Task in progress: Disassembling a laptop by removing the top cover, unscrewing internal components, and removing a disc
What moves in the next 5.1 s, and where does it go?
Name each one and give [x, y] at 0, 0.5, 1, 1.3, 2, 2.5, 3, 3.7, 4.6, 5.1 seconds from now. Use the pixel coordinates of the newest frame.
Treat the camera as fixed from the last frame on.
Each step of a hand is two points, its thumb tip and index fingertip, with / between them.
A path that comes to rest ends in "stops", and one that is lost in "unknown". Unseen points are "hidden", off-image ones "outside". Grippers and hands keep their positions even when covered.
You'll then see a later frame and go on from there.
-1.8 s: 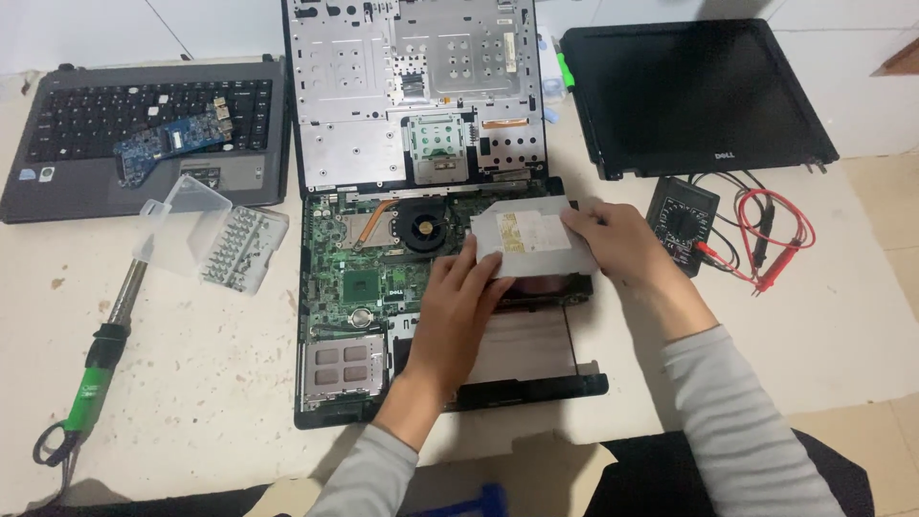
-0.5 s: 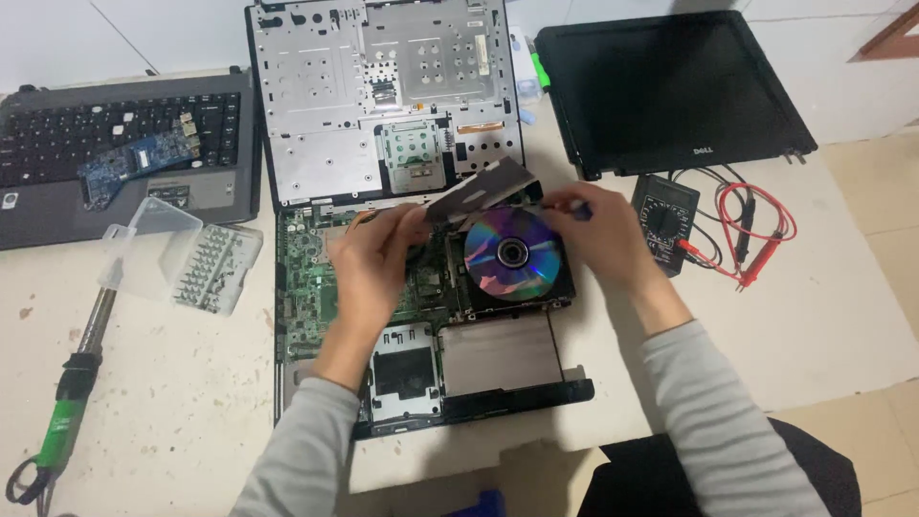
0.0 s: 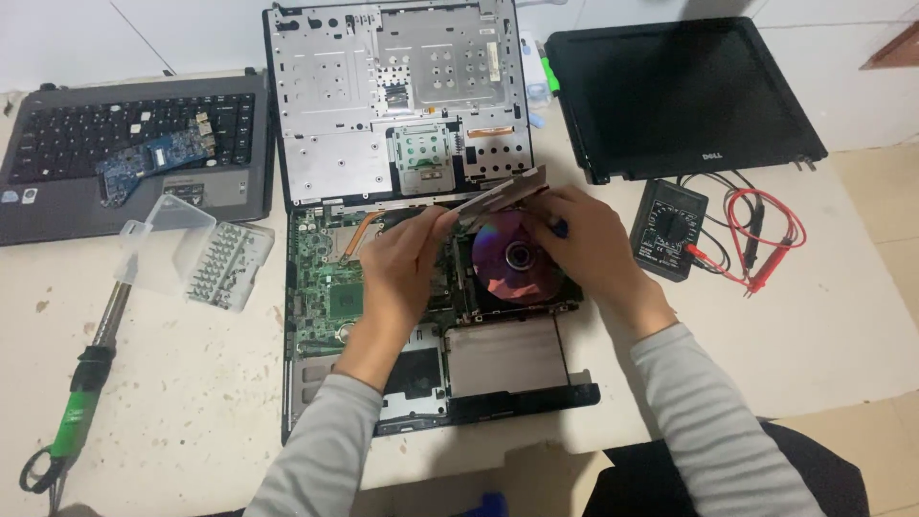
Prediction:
silver metal drive cover: [497, 195] [477, 174] [478, 162] [443, 129] [393, 283] [398, 302] [389, 289] [394, 288] [408, 288] [371, 287]
blue-handled screwdriver: [557, 225] [563, 223] [562, 218] [562, 220] [493, 271] [484, 293] [490, 285] [496, 290] [530, 265] [498, 307]
left hand: [439, 222]/[451, 207] [418, 193]/[430, 196] [445, 195]/[428, 180] [438, 187]/[401, 158] [329, 328]/[322, 260] [397, 320]/[343, 267] [375, 328]/[360, 282] [368, 308]/[350, 273] [327, 300]/[353, 262] [337, 318]/[330, 276]
right hand: [529, 221]/[529, 206] [526, 224]/[531, 205] [517, 235]/[527, 209] [519, 235]/[529, 210] [431, 298]/[444, 265] [406, 315]/[439, 291] [443, 293]/[440, 279] [437, 297]/[433, 290] [456, 257]/[468, 254] [437, 294]/[450, 311]

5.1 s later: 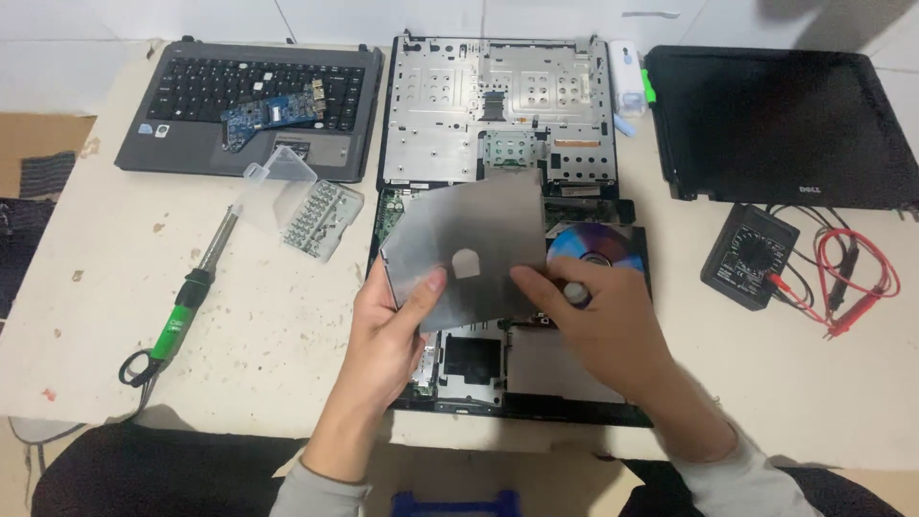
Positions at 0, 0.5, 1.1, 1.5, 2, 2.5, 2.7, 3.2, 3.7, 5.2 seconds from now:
silver metal drive cover: [467, 254] [457, 265] [436, 277] [389, 235] [372, 192] [415, 230] [445, 257] [461, 275] [469, 285] [462, 293]
blue-handled screwdriver: [576, 294] [568, 300] [676, 242] [704, 234] [681, 261] [655, 249] [669, 289] stops
left hand: [435, 274]/[431, 238] [427, 280]/[425, 245] [368, 263]/[403, 250] [304, 227]/[355, 213] [287, 177]/[344, 173] [339, 208]/[389, 200] [373, 235]/[428, 233] [442, 294]/[447, 254] [441, 303]/[447, 269] [437, 310]/[448, 296]
right hand: [527, 272]/[528, 291] [509, 286]/[518, 299] [620, 233]/[613, 205] [671, 238]/[676, 208] [659, 254]/[683, 226] [658, 244]/[665, 215] [521, 285]/[531, 246] [481, 299]/[495, 297] [467, 294]/[485, 288] [497, 313]/[492, 301]

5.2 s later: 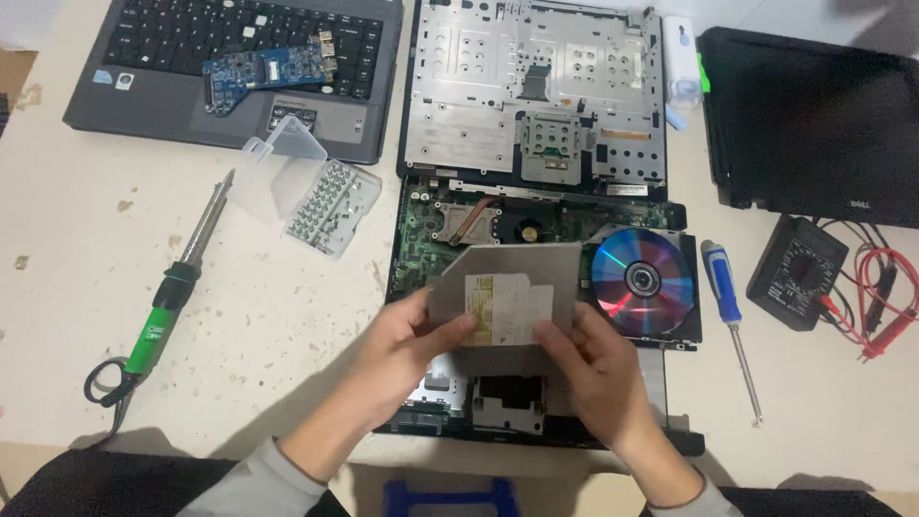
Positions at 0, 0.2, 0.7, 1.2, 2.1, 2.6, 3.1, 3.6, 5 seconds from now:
silver metal drive cover: [504, 306] [505, 306] [501, 319] [498, 321] [502, 331] [500, 341] [496, 348] [548, 302] [373, 200]
left hand: [480, 328]/[487, 308] [473, 325]/[487, 306] [493, 331]/[477, 312] [480, 319]/[488, 307] [491, 336]/[495, 326] [499, 357]/[489, 341] [479, 320]/[476, 308] [472, 314]/[475, 265] [332, 204]/[342, 176]
right hand: [544, 331]/[534, 313] [543, 335]/[531, 314] [521, 347]/[521, 319] [520, 350]/[517, 317] [521, 357]/[514, 339] [509, 374]/[496, 349] [516, 369]/[527, 387] [572, 330]/[562, 318] [526, 367]/[529, 310]

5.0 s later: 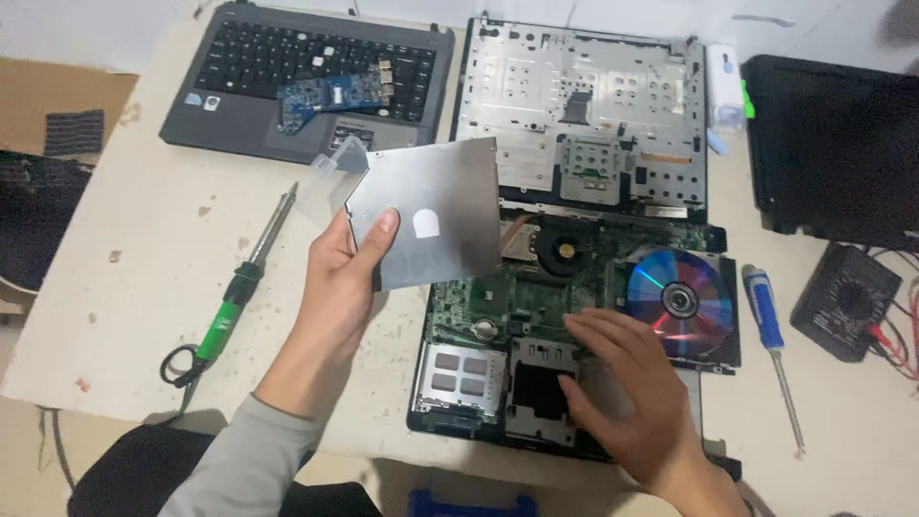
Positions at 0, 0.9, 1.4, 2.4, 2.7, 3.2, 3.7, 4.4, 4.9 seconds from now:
silver metal drive cover: [427, 214] [465, 283] [470, 287] [470, 282] [491, 280] [497, 260] stops
gold Maxell DVD disc: [679, 300] [677, 296] [680, 297] [694, 305] [710, 290] [580, 324] [543, 285] [501, 381] [551, 314]
left hand: [389, 216]/[397, 191] [435, 272]/[422, 235] [448, 271]/[434, 231] [436, 257]/[434, 228] [444, 268]/[445, 232] [482, 302]/[505, 277] [482, 305]/[495, 279] [496, 309]/[527, 294] [484, 302]/[504, 298]
right hand: [561, 379]/[567, 324] [699, 304]/[724, 279] [616, 319]/[698, 257] [735, 265]/[727, 256] [780, 265]/[771, 253] [621, 417]/[619, 387] [640, 335]/[655, 283] [562, 383]/[548, 370] [603, 348]/[594, 334]

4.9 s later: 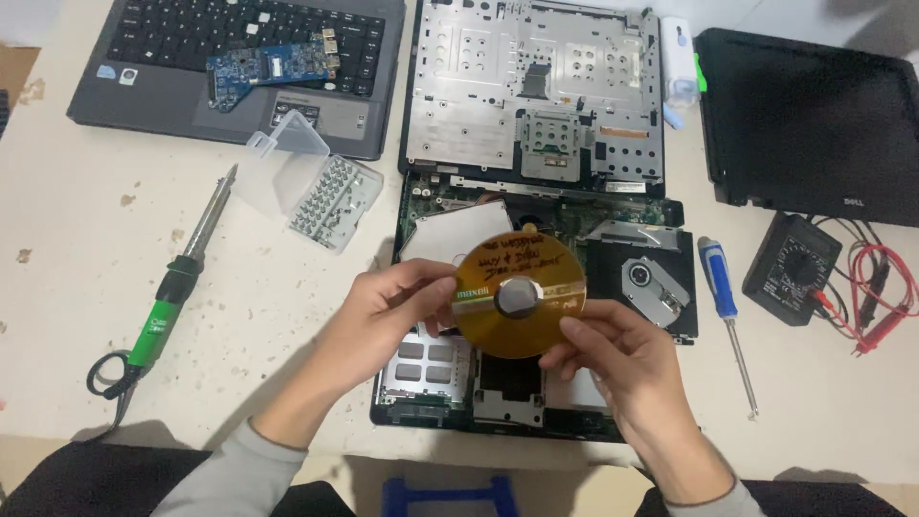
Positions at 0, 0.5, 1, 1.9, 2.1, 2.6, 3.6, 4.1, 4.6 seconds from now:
right hand: [570, 326]/[560, 313] [565, 330]/[560, 318] [564, 329]/[557, 320] [561, 333]/[555, 327] [560, 334]/[554, 329] stops

